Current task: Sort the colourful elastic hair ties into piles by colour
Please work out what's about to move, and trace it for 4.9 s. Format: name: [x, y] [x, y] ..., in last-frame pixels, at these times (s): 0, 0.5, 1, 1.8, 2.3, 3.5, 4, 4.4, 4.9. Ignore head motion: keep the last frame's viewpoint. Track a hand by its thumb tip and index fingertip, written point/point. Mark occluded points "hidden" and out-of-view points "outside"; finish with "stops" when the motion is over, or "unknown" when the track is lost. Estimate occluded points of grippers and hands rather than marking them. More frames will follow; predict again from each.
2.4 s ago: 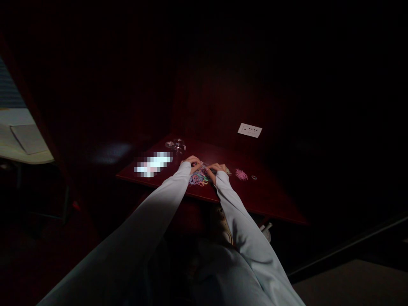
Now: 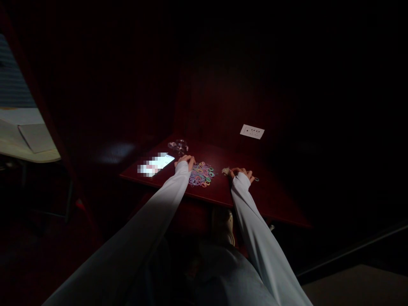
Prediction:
right hand: [231, 170]/[231, 172] [236, 170]/[234, 171] [229, 176]/[230, 175] [229, 176]/[229, 176] [231, 176]/[231, 176] [249, 175]/[248, 173] [229, 176]/[224, 174] [230, 176]/[224, 175] [218, 174]/[211, 168]

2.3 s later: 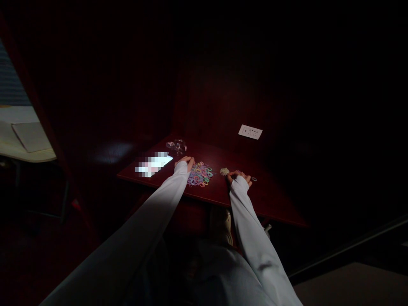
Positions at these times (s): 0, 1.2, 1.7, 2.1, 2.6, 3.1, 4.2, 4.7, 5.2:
right hand: [229, 176]/[229, 176] [247, 175]/[245, 173] [227, 176]/[222, 174] [228, 176]/[223, 175] [216, 174]/[210, 168] [202, 171]/[199, 173] [208, 168]/[204, 171] [207, 169]/[204, 171] [205, 171]/[202, 170]

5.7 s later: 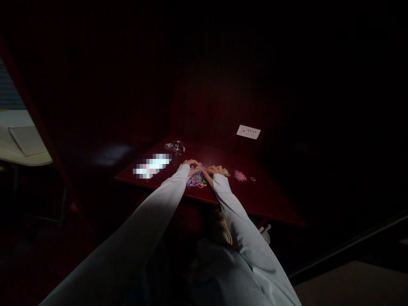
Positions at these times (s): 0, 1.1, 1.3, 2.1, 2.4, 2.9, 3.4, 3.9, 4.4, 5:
right hand: [203, 170]/[201, 174] [208, 168]/[205, 171] [206, 169]/[204, 172] [202, 170]/[200, 173] [203, 171]/[202, 174] [201, 171]/[200, 173] [202, 170]/[200, 173] [204, 169]/[202, 173] [229, 170]/[230, 171] [210, 170]/[209, 170]

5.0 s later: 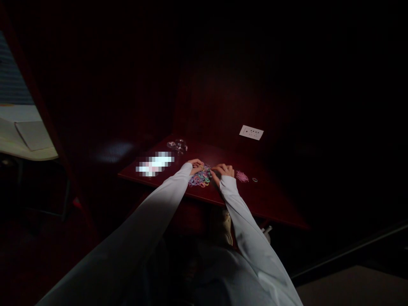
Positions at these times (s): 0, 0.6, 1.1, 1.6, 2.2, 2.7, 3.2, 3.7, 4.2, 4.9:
left hand: [204, 168]/[202, 167] [205, 170]/[203, 169] [207, 170]/[204, 168] [206, 167]/[203, 166] [200, 165]/[199, 163] [202, 164]/[202, 165] [197, 159]/[198, 162] [196, 162]/[200, 164] [196, 160]/[199, 162] [194, 159]/[198, 161]
right hand: [212, 170]/[211, 170] [206, 169]/[206, 174] [209, 168]/[207, 174] [214, 166]/[212, 172] [234, 167]/[232, 171] [242, 166]/[246, 162] [206, 173]/[205, 165] [203, 172]/[201, 171] [211, 167]/[210, 164] [201, 175]/[197, 171]

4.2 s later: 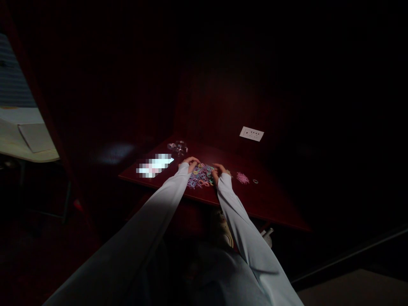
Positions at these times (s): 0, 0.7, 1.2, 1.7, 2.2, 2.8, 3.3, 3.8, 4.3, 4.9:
left hand: [196, 162]/[199, 164] [194, 160]/[199, 162] [190, 153]/[196, 161] [190, 151]/[197, 162] [182, 148]/[192, 159] [180, 148]/[191, 159] [181, 148]/[191, 160] [179, 148]/[189, 159] [187, 150]/[195, 159] [192, 152]/[197, 162]
right hand: [212, 169]/[210, 165] [202, 176]/[198, 173] [192, 181]/[189, 174] [201, 172]/[200, 172] [201, 173]/[198, 170] [199, 174]/[196, 170] [196, 177]/[192, 175] [210, 171]/[207, 166] [211, 176]/[204, 170] [213, 174]/[208, 172]

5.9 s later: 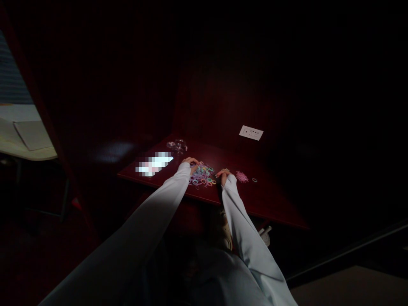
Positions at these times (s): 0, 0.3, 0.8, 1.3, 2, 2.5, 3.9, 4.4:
right hand: [221, 172]/[218, 175] [219, 173]/[216, 179] [212, 176]/[205, 178] [211, 174]/[204, 179] [210, 173]/[205, 169] [203, 178]/[203, 168] [212, 163]/[211, 165] [213, 163]/[210, 164]

